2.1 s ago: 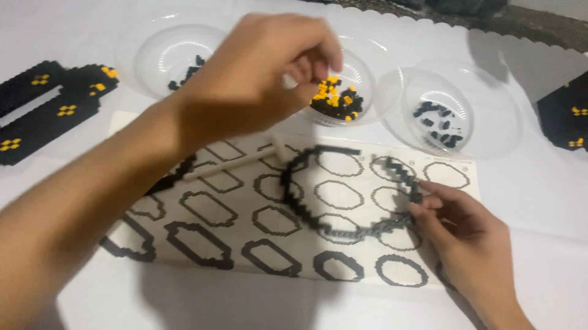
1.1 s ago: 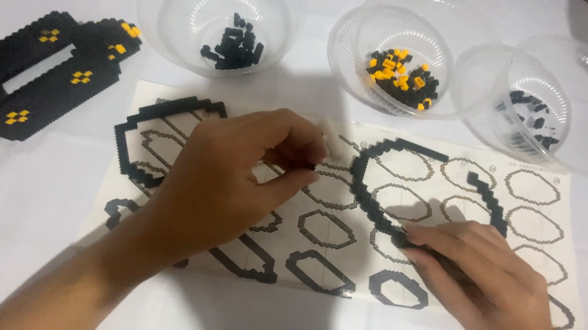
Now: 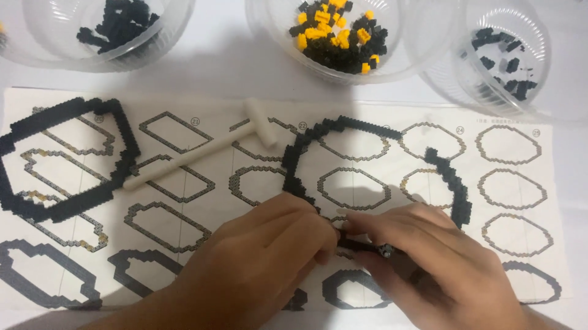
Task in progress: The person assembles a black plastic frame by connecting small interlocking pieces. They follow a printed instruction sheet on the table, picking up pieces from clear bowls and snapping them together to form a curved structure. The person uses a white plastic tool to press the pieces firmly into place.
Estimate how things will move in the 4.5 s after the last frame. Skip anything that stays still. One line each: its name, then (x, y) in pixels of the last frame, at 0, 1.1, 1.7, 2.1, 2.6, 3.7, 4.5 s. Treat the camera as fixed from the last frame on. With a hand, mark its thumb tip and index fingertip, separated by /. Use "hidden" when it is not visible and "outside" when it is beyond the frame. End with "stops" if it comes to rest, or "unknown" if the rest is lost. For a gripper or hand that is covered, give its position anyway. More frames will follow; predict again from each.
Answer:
open black brick ring frame: (377, 185) (384, 190) (383, 192) (386, 192) (387, 193) (376, 192) (377, 201)
small white plastic hammer: (207, 149) (207, 149) (207, 149) (207, 149) (207, 149) (207, 149) (320, 256)
left hand: (326, 237)/(318, 263) (354, 284)/(320, 288) (364, 279)/(329, 290) (365, 287)/(332, 299) (350, 254)/(323, 290) (349, 261)/(346, 266) (303, 267)/(323, 242)
right hand: (361, 259)/(358, 221) (362, 262)/(359, 222) (363, 261)/(361, 222) (374, 255)/(363, 218) (373, 253)/(364, 217) (366, 261)/(362, 227) (360, 266)/(354, 211)

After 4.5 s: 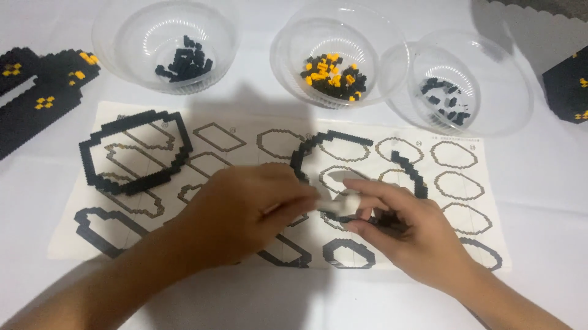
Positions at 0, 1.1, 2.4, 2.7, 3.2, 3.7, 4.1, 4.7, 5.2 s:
open black brick ring frame: (359, 180) (358, 178) (373, 165) (363, 154) (360, 138) (371, 144) (367, 142) (362, 140) (364, 118)
small white plastic hammer: (322, 204) (323, 201) (238, 158) (238, 158) (238, 158) (238, 158) (238, 158) (238, 158) hidden
left hand: (312, 206)/(324, 195) (314, 202)/(327, 191) (300, 173)/(306, 156) (315, 196)/(315, 183) (302, 184)/(309, 171) (311, 192)/(317, 178) (309, 186)/(310, 178) (305, 185)/(310, 175) (297, 177)/(298, 161)
right hand: (349, 228)/(343, 186) (347, 231)/(343, 180) (360, 228)/(368, 191) (368, 231)/(396, 214) (339, 197)/(326, 212) (345, 197)/(335, 198) (336, 204)/(322, 197) (327, 210)/(319, 191) (325, 189)/(320, 179)

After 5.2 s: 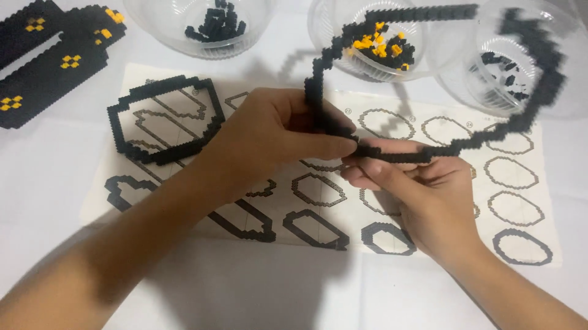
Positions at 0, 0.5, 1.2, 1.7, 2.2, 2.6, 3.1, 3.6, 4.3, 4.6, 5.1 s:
open black brick ring frame: (432, 86) (424, 90) (420, 93) (415, 91) (415, 95) (413, 96) (414, 97) (412, 98) stops
right hand: (372, 167)/(365, 156) (369, 171)/(363, 158) (368, 174)/(359, 170) (369, 172)/(361, 173) (366, 173)/(356, 163) (365, 175)/(356, 169) (367, 174)/(357, 171) (367, 173)/(357, 160) (367, 173)/(356, 167) (366, 173)/(357, 176) (365, 174)/(357, 176)

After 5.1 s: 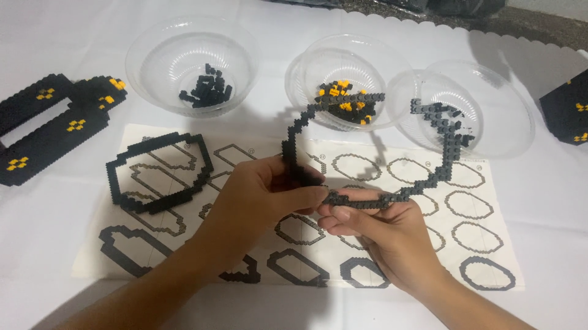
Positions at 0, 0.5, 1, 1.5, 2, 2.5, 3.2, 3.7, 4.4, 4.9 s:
open black brick ring frame: (370, 150) (369, 149) (370, 150) (367, 149) (352, 218) (350, 224) (357, 215) (359, 211) (350, 199) (344, 198)
small white plastic hammer: hidden hidden hidden hidden (276, 171) (269, 153) (309, 238) (277, 156) (295, 144) (295, 144)
left hand: (324, 194)/(325, 184) (323, 194)/(324, 186) (324, 194)/(323, 184) (325, 193)/(325, 180) (306, 226)/(258, 241) (252, 172)/(261, 151) (307, 233)/(302, 238) (271, 159)/(267, 152) (296, 172)/(305, 152) (294, 171)/(300, 149)
right hand: (338, 214)/(331, 216) (340, 212)/(332, 212) (342, 213)/(333, 215) (343, 218)/(330, 201) (421, 205)/(424, 200) (354, 272)/(343, 253) (352, 267)/(342, 213) (416, 190)/(417, 167) (419, 185)/(428, 157) (425, 182)/(423, 158)

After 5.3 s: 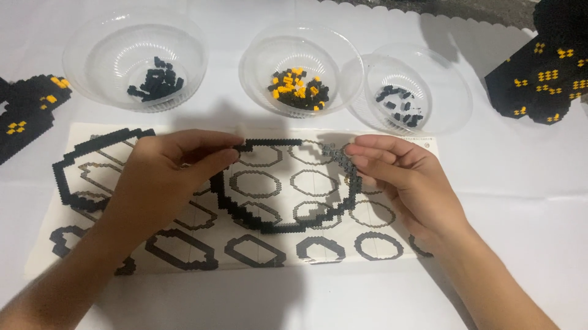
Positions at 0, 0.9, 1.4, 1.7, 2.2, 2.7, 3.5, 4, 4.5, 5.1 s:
open black brick ring frame: (286, 185) (284, 187) (284, 186) (283, 188) (283, 188) (284, 188) (282, 186) (280, 186) (281, 185) (273, 177)
left hand: (232, 158)/(239, 140) (231, 159)/(238, 142) (233, 161)/(239, 143) (231, 163)/(237, 146) (230, 163)/(237, 145) (230, 162)/(237, 144) (229, 159)/(234, 140) (228, 159)/(230, 137) (231, 159)/(234, 136) (220, 151)/(225, 136)
right hand: (360, 165)/(356, 142) (359, 167)/(352, 145) (358, 166)/(353, 145) (357, 166)/(352, 146) (359, 168)/(352, 146) (361, 168)/(355, 145) (357, 169)/(352, 147) (358, 168)/(353, 147) (358, 168)/(352, 148) (355, 170)/(345, 148)

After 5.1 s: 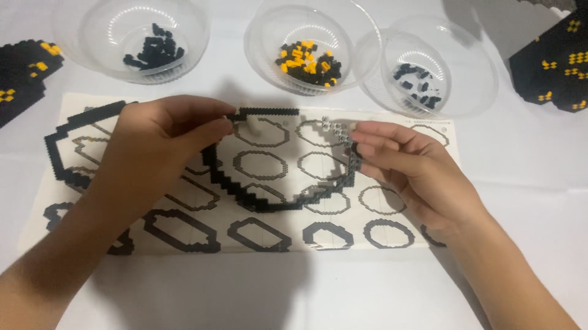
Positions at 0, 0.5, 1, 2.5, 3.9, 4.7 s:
open black brick ring frame: (280, 159) (281, 156) (301, 116) (307, 101) stops
right hand: (368, 154)/(358, 129) (349, 171)/(340, 148) (373, 149)/(362, 128) (347, 166)/(344, 168) (338, 173)/(340, 144) (336, 175)/(340, 146)

